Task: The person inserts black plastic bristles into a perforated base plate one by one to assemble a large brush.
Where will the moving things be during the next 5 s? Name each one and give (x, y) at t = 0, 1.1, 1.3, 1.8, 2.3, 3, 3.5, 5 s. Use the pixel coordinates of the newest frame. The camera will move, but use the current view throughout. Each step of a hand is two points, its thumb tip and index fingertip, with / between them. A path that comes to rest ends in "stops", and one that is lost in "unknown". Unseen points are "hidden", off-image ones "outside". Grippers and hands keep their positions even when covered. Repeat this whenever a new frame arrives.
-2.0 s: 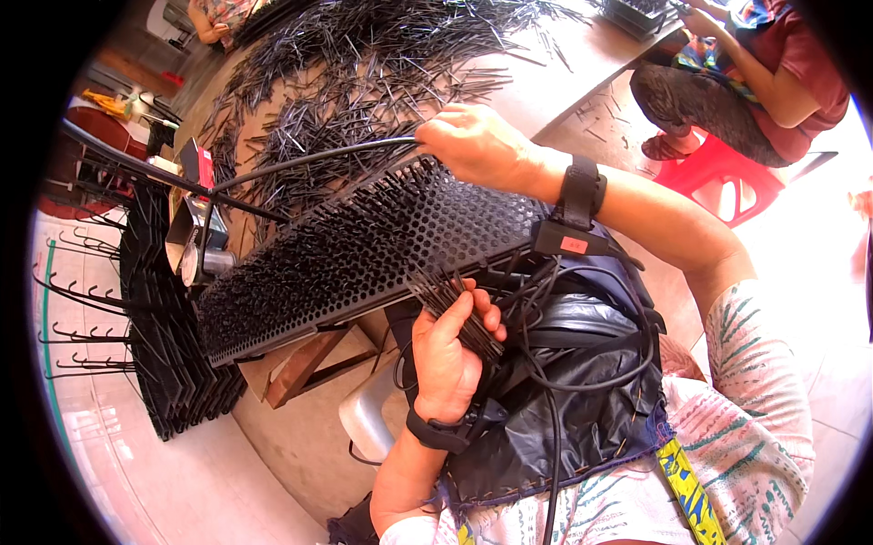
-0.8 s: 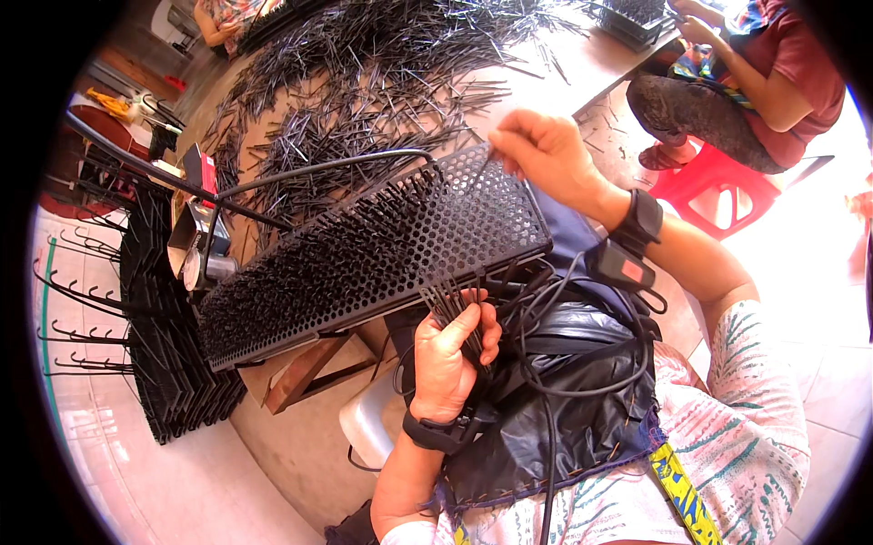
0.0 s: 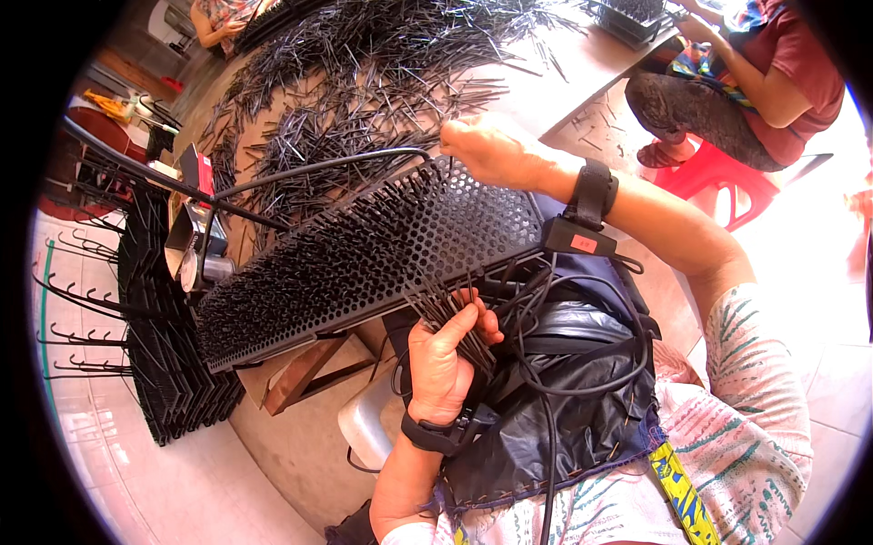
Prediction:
black plastic bristle: hidden hidden hidden (474, 299) (468, 141) hidden hidden hidden
right hand: (448, 148)/(458, 143) (417, 154)/(410, 150) (453, 167)/(450, 158) (472, 280)/(471, 267) (486, 116)/(487, 109) (471, 201)/(467, 189) (488, 255)/(488, 251) (450, 198)/(456, 186)

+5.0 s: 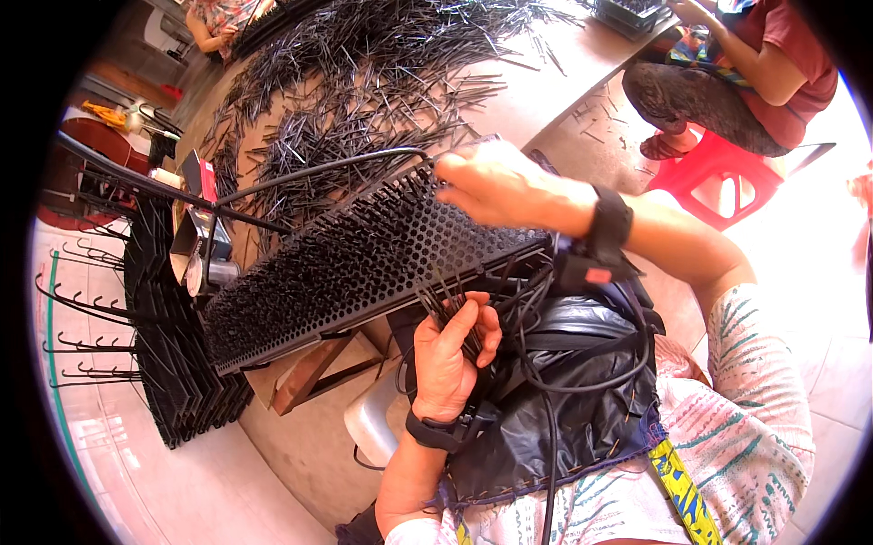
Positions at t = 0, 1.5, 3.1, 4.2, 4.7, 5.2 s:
right hand: (449, 196)/(455, 183) (456, 192)/(458, 182) (440, 191)/(445, 182) (475, 184)/(477, 177) (459, 147)/(460, 138) (452, 154)/(449, 148)

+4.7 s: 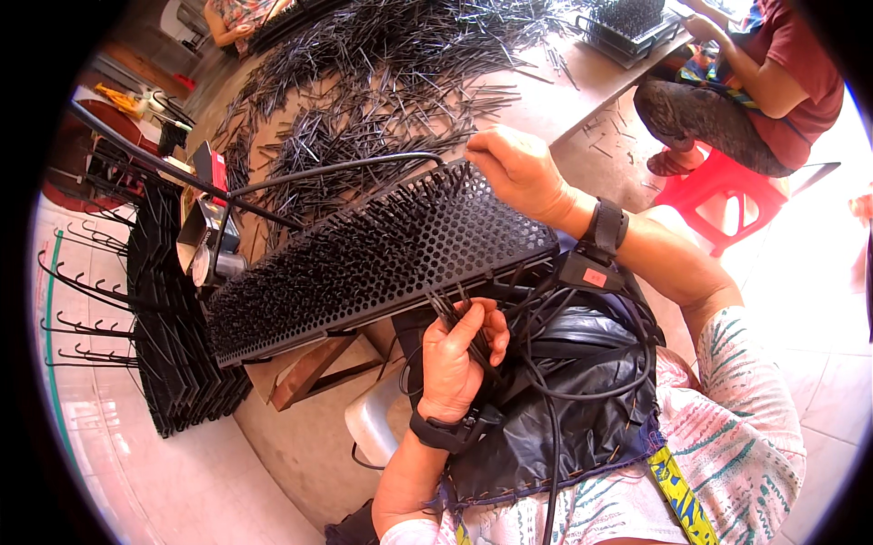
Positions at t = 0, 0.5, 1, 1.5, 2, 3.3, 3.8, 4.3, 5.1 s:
bundle of black plastic bristles: (461, 324) (462, 324) (463, 324) (480, 327) (476, 325) (471, 322) hidden hidden (470, 321)
left hand: (476, 305)/(492, 305) (478, 306)/(494, 305) (479, 306)/(495, 307) (502, 323)/(518, 322) (494, 312)/(507, 312) (487, 312)/(501, 307) unknown
right hand: (472, 154)/(474, 145) (465, 161)/(462, 155) (474, 194)/(458, 184) (467, 298)/(463, 287) (503, 163)/(502, 167) (469, 176)/(469, 170) (464, 170)/(460, 163) (454, 174)/(451, 168) (465, 171)/(460, 166)

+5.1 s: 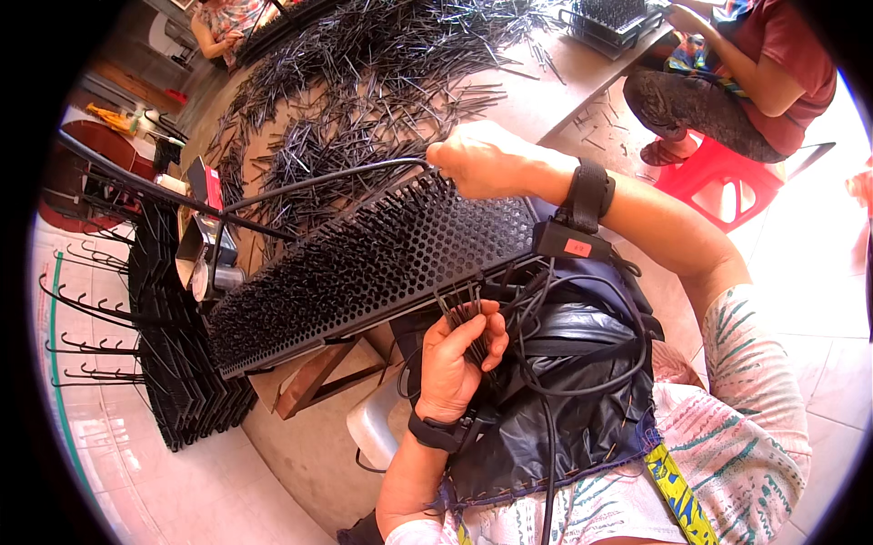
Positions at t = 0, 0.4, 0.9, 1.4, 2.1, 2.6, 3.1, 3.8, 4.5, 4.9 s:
bundle of black plastic bristles: (465, 323) (463, 323) (464, 324) (465, 324) (482, 331) (470, 333) (461, 332) stops
black plastic bristle: hidden hidden hidden hidden hidden (489, 304) (473, 155) (468, 164) hidden hidden
left hand: (479, 316)/(493, 306) (479, 317)/(491, 304) (479, 319)/(493, 308) (479, 318)/(491, 307) (497, 329)/(514, 317) (490, 325)/(505, 314) (472, 319)/(481, 298) (472, 312)/(486, 302) (468, 314)/(487, 308) unknown
right hand: (453, 173)/(448, 169) (459, 175)/(452, 169) (445, 171)/(438, 162) (456, 188)/(460, 179) (463, 281)/(473, 285) (488, 283)/(491, 281) (496, 125)/(498, 125) (481, 146)/(485, 143) (452, 152)/(458, 147) (453, 165)/(461, 157)

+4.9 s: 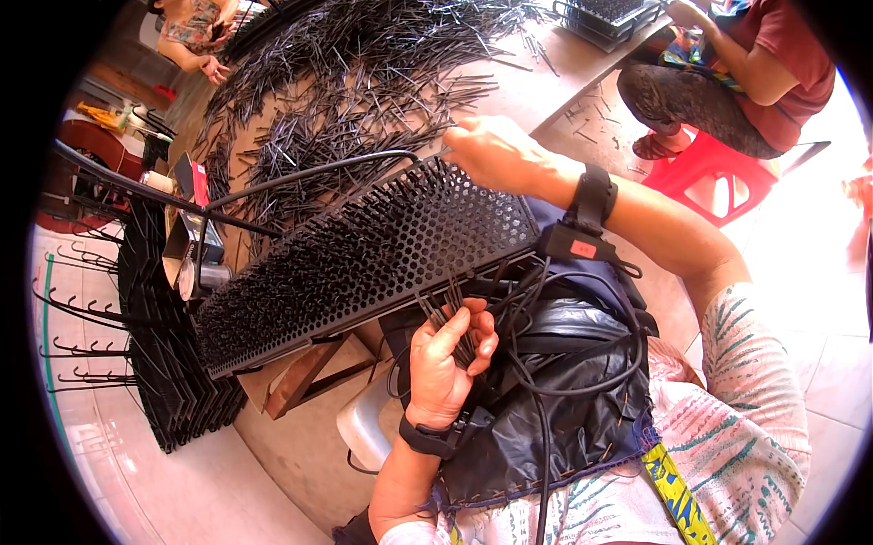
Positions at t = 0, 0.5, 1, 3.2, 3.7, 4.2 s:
black plastic bristle: hidden hidden hidden (478, 154) (457, 158) hidden
right hand: (443, 157)/(451, 149) (464, 292)/(456, 268) (498, 188)/(500, 188) (497, 129)/(497, 116) (467, 147)/(464, 137) (460, 167)/(466, 160)

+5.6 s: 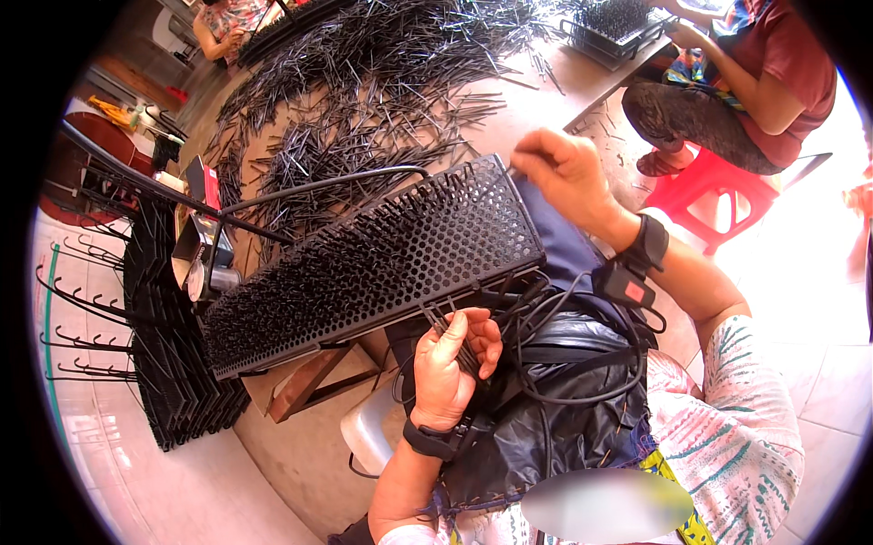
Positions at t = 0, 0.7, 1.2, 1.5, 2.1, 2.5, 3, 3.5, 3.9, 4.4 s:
black plastic bristle: hidden hidden hidden hidden hidden hidden (504, 208) (512, 147) (504, 155) (502, 163)
right hand: (514, 162)/(514, 158) (477, 153)/(481, 149) (477, 178)/(477, 175) (472, 244)/(468, 222) (470, 321)/(470, 311) (476, 310)/(477, 302) (523, 181)/(525, 180) (533, 128)/(537, 126) (523, 141)/(528, 137) (523, 153)/(528, 150)

